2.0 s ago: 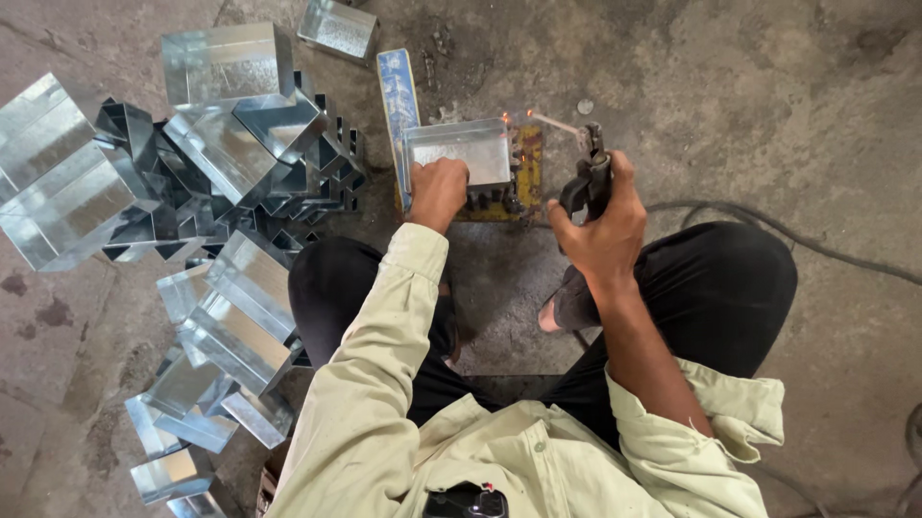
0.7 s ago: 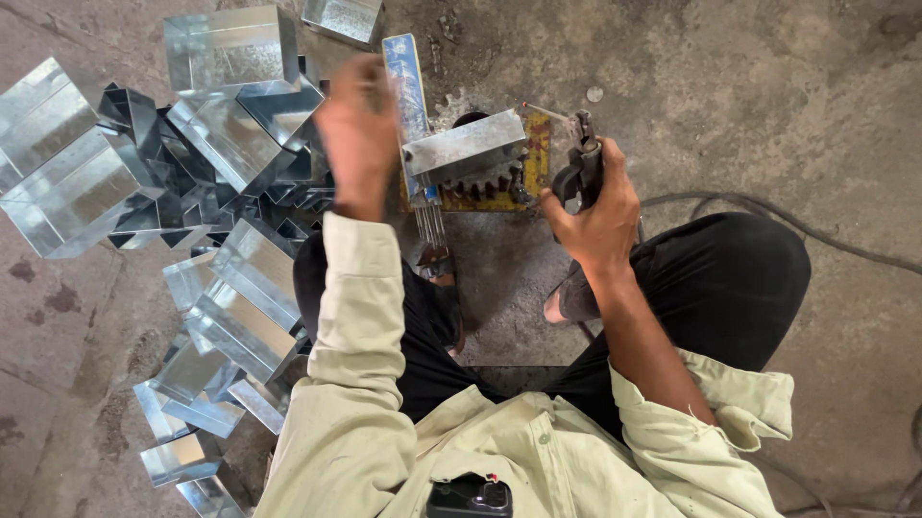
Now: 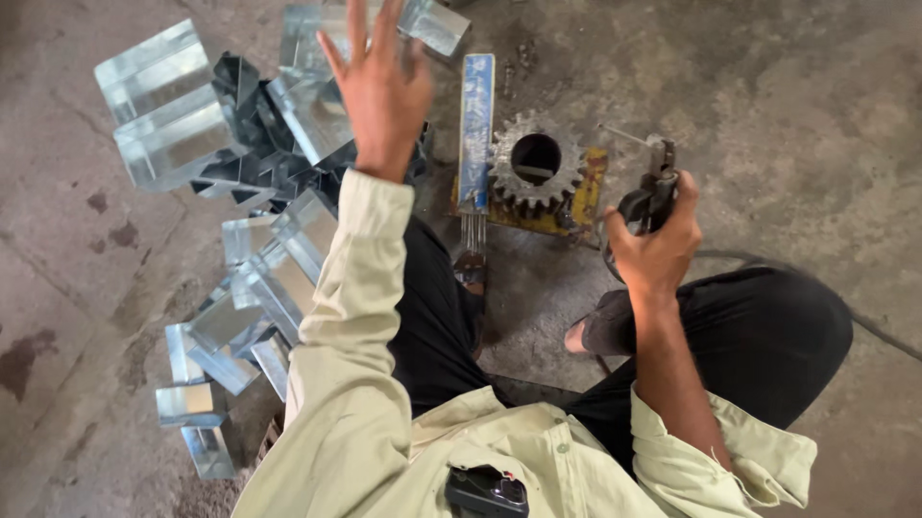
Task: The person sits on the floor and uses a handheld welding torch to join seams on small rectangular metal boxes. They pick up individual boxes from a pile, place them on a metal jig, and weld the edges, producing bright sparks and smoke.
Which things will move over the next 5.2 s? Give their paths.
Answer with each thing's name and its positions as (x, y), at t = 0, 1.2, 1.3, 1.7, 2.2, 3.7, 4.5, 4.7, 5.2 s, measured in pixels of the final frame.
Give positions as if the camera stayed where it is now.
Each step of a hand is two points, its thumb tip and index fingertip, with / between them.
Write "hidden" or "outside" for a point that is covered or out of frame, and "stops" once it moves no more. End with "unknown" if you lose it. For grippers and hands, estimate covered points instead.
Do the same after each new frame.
black welding electrode holder: (655, 191) (616, 194) (631, 200) (635, 197) (636, 187) hidden (621, 167) (628, 166) (646, 164)
rectangular sheet metal box: (274, 294) (282, 296) (258, 284) (401, 142) (521, 151) hidden (513, 131) (517, 130) (527, 127)
left hand: (406, 50)/outside (266, 301)/(254, 298) (246, 300)/(225, 298) (357, 161)/(364, 124) (525, 144)/(541, 121) (522, 182)/(518, 170) (521, 190)/(514, 166) (525, 182)/(518, 166) (517, 132)/(522, 71)
right hand: (613, 206)/(667, 174) (591, 222)/(618, 184) (595, 219)/(641, 179) (598, 211)/(656, 179) (595, 193)/(659, 167) (586, 192)/(638, 149) (589, 197)/(637, 150) (595, 192)/(645, 149) (603, 185)/(665, 147)

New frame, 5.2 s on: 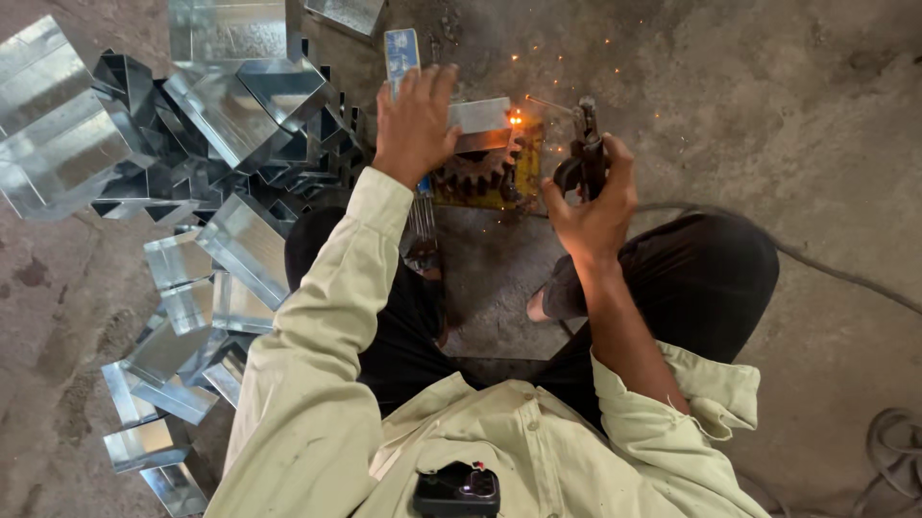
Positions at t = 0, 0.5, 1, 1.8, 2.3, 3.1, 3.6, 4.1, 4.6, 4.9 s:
rectangular sheet metal box: (464, 124) (463, 106) (476, 102) (471, 117) (478, 114) (482, 113) stops
left hand: (454, 129)/(449, 65) (442, 105)/(426, 71) (454, 148)/(481, 96) (457, 131)/(452, 99) (473, 132)/(472, 87) (446, 86)/(445, 65) (440, 84)/(440, 70) (438, 82)/(440, 72) (478, 105)/(469, 63) (470, 137)/(475, 88)

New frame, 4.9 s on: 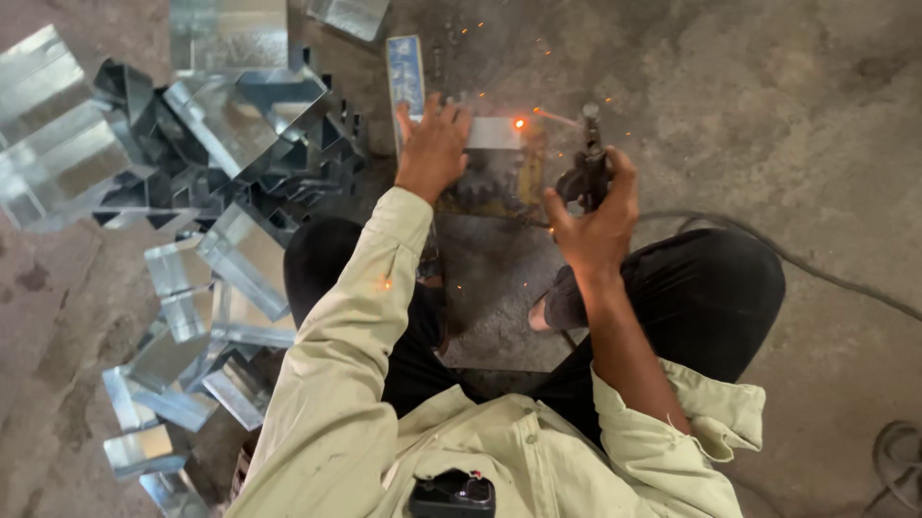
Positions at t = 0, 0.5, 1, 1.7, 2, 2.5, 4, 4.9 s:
black welding electrode holder: (591, 164) (632, 176) (629, 174) (602, 179) (574, 178) (567, 178) (575, 177) (595, 171)
rectangular sheet metal box: (475, 134) (483, 93) (485, 106) (457, 126) (462, 131) (461, 132) hidden (470, 157)
left hand: (464, 157)/(467, 110) (443, 116)/(430, 61) (445, 127)/(436, 70) (435, 138)/(442, 99) (432, 140)/(447, 104) (431, 144)/(446, 109) (441, 130)/(447, 129) (473, 149)/(455, 103)
right hand: (549, 187)/(608, 146) (585, 187)/(654, 162) (582, 186)/(649, 164) (558, 193)/(622, 165) (536, 198)/(590, 165) (529, 195)/(582, 161) (544, 193)/(594, 159) (555, 182)/(613, 157)

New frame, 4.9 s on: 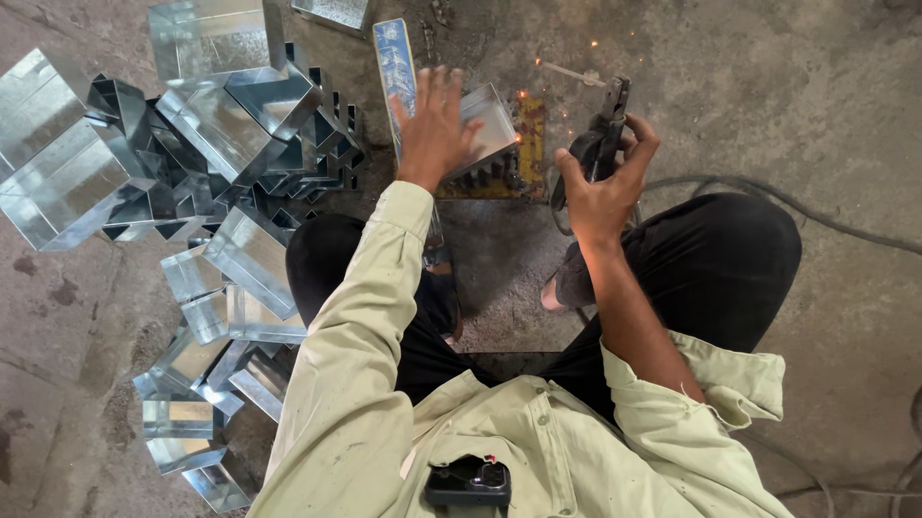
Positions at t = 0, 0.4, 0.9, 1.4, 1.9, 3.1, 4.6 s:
black welding electrode holder: (606, 135) (601, 140) (582, 140) (583, 138) (587, 137) (602, 133) (600, 134)
rectangular sheet metal box: (468, 129) (467, 117) (459, 97) (460, 95) (462, 97) stops
left hand: (478, 120)/(455, 72) (448, 110)/(454, 110) (452, 126)/(457, 116) (463, 121)/(462, 109) (468, 122)/(465, 110) (470, 127)/(468, 118) (451, 111)/(477, 94)
right hand: (564, 150)/(625, 118) (560, 153)/(622, 121) (545, 162)/(598, 119) (547, 163)/(599, 118) (553, 161)/(602, 118) (560, 155)/(615, 115) (558, 153)/(620, 115)

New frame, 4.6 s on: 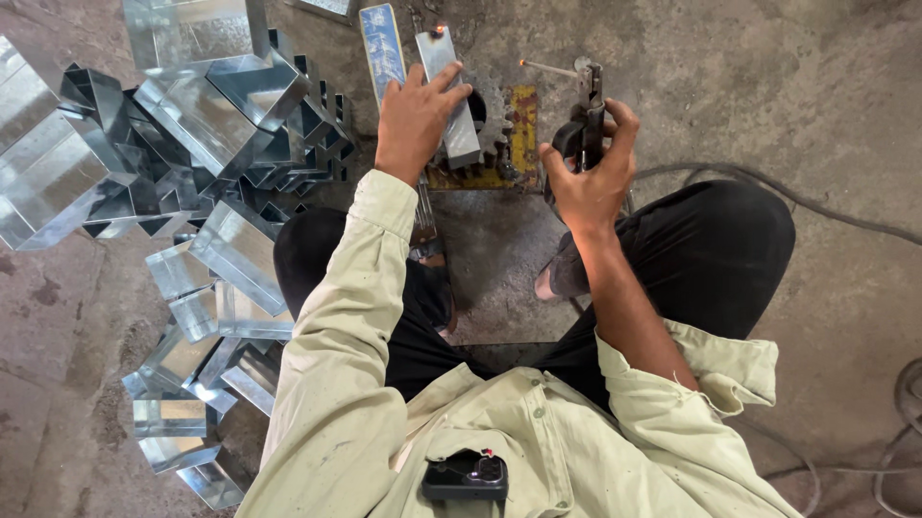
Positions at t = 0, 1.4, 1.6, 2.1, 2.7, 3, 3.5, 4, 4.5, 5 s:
black welding electrode holder: (588, 124) (579, 129) (579, 130) (576, 132) (581, 131) (579, 131) (578, 128) (596, 128) (593, 139) (590, 150)
rectangular sheet metal box: (448, 96) (468, 95) (469, 100) (469, 100) (469, 100) (469, 100) (469, 100) (470, 109) outside (363, 9)
left hand: (438, 104)/(463, 86) (441, 107)/(458, 55) (446, 92)/(445, 44) (423, 95)/(439, 51) (426, 94)/(439, 51) (426, 92)/(438, 51) (436, 95)/(444, 53) (460, 98)/(442, 43) (392, 39)/outside (237, 151)/(148, 140)
right hand: (546, 144)/(607, 104) (541, 150)/(594, 107) (541, 151)/(593, 110) (539, 154)/(589, 111) (544, 153)/(597, 110) (541, 153)/(593, 111) (546, 157)/(581, 113) (553, 153)/(613, 113) (552, 159)/(609, 121) (553, 167)/(609, 131)

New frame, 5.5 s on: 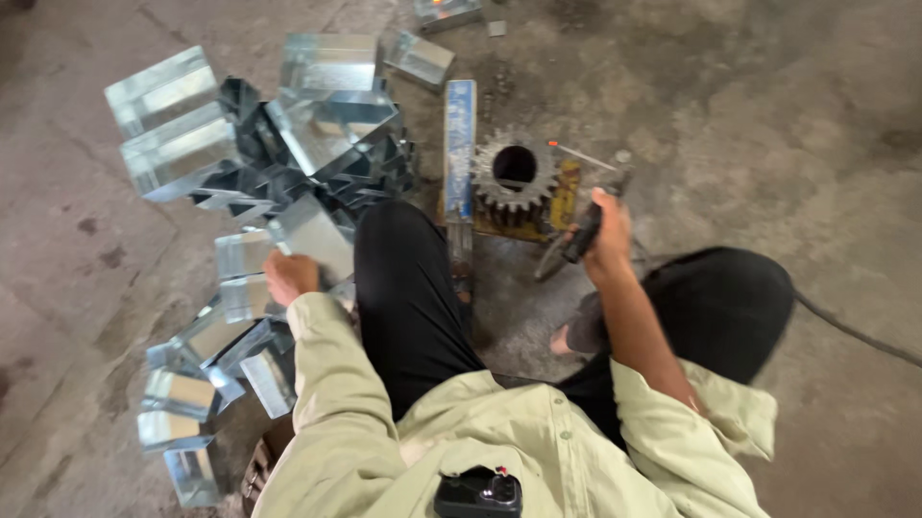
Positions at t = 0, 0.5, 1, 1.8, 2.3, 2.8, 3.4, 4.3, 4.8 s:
black welding electrode holder: (598, 216) (659, 204) (611, 205) (643, 145) (655, 131) (645, 130) stops
rectangular sheet metal box: (313, 240) (210, 201) (492, 71) (529, 137) (526, 115) (518, 108) (518, 103) (526, 97) (525, 104)
left hand: (292, 253)/(278, 250) (230, 226)/(238, 208) (473, 111)/(435, 59) (515, 134)/(536, 110) (513, 113)/(541, 70) (514, 134)/(525, 103) (520, 147)/(526, 105) (520, 139)/(532, 98) (522, 147)/(530, 105)
right hand: (600, 191)/(599, 200) (679, 177)/(662, 190) (636, 175)/(616, 191) (626, 140)/(648, 128) (615, 143)/(653, 120) (604, 156)/(660, 113) (606, 149)/(660, 108) stops

